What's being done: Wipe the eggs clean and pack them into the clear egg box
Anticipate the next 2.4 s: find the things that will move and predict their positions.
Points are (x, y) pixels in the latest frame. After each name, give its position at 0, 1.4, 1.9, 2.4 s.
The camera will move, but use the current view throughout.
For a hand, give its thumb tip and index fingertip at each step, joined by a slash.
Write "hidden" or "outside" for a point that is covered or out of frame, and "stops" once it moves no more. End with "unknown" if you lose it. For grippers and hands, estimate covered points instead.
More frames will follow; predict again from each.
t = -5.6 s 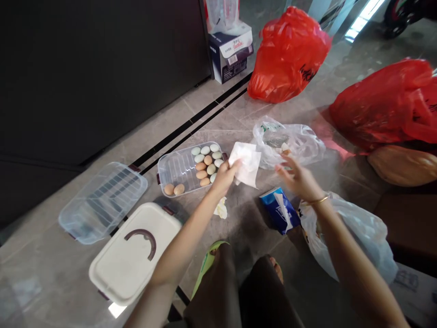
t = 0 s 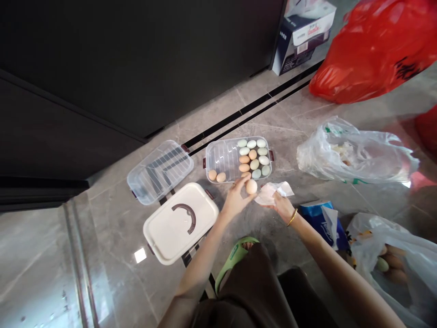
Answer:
pale brown egg: (251, 187) (276, 201) (268, 204) (270, 195)
left hand: (257, 195)/(254, 176) (270, 198)/(269, 194) (262, 190)/(270, 196) (277, 204)/(278, 186)
right hand: (268, 190)/(263, 189) (269, 184)/(263, 193) (261, 201)/(258, 193) (274, 184)/(269, 184)

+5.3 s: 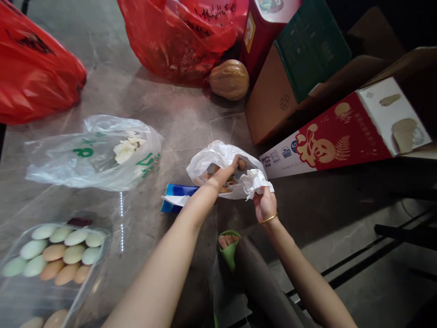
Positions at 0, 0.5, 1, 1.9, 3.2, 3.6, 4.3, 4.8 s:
white tissue sheet: (255, 183) (244, 187) (187, 205) (164, 217) (157, 204) (122, 217) (100, 216) (101, 241)
brown egg: hidden (227, 183) (184, 202) (156, 219) (124, 219) (122, 224) (92, 253) (89, 258)
right hand: (261, 181)/(259, 181) (253, 180)/(240, 179) (184, 190)/(183, 207) (158, 197)/(157, 224) (153, 187)/(156, 195) (124, 206)/(117, 207) (117, 215)/(110, 219) (102, 231)/(94, 232)

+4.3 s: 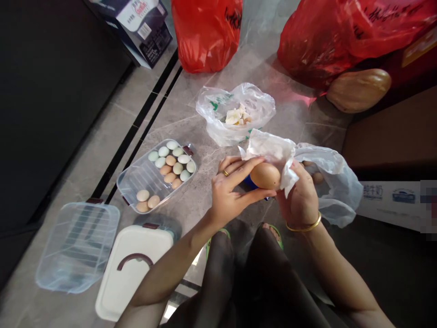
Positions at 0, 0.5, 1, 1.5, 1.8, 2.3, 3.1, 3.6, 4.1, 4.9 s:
white tissue sheet: (273, 155) (265, 172) (284, 176) (281, 175) (266, 171) (266, 168) (268, 171) (267, 173) (271, 174) (271, 172)
brown egg: (265, 176) (267, 178) (270, 179) (265, 172) (245, 149) (241, 154) (246, 158) (242, 153) (248, 159) (251, 161)
left hand: (278, 193)/(267, 159) (279, 196)/(267, 161) (281, 203)/(271, 159) (276, 195)/(267, 155) (255, 165)/(245, 137) (260, 168)/(234, 149) (267, 170)/(235, 156) (247, 156)/(239, 155) (262, 175)/(241, 156) (269, 174)/(240, 157)
right hand: (288, 160)/(277, 160) (276, 166)/(257, 163) (284, 169)/(267, 167) (285, 166)/(270, 168) (274, 163)/(265, 165) (273, 160)/(262, 161) (273, 165)/(265, 168) (275, 165)/(264, 167) (276, 166)/(267, 165) (275, 165)/(265, 163)

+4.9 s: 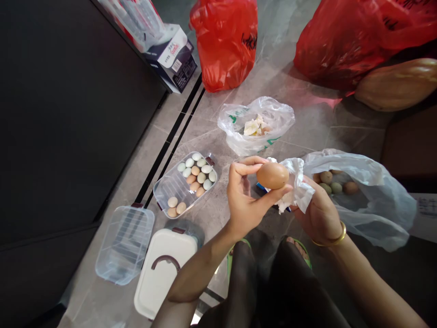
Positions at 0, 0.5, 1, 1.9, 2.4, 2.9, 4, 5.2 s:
white tissue sheet: (294, 184) (283, 176) (305, 183) (306, 187) (294, 189) (288, 188) hidden (295, 179)
brown egg: (272, 176) (259, 121) (258, 124) (257, 129) stops
pale green egg: hidden hidden hidden hidden hidden (331, 175) (285, 192) (296, 182)
left hand: (291, 187)/(261, 171) (261, 126)/(259, 121) (268, 121)/(265, 116) (309, 174)/(308, 179) (287, 167)/(300, 179) (286, 175)/(290, 178) unknown
right hand: (298, 177)/(287, 175) (293, 171)/(287, 174) (320, 178)/(314, 182) (343, 175)/(342, 180) unknown

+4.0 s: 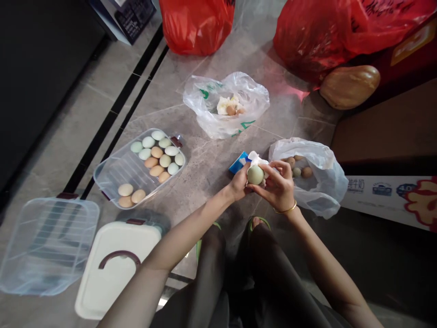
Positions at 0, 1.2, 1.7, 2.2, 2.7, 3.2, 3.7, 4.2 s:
white tissue sheet: hidden (265, 162) (254, 154) (245, 177) (237, 166) (226, 169) (174, 182) (183, 185)
pale green egg: (255, 175) (266, 165) (254, 166) (244, 167) (237, 167) (224, 163) (134, 184) (147, 184)
right hand: (251, 185)/(258, 165) (274, 165)/(262, 156) (262, 164)/(254, 152) (240, 158)/(237, 166) (238, 155)/(235, 158) (226, 156)/(222, 163) (171, 172)/(171, 180) (178, 174)/(180, 181)

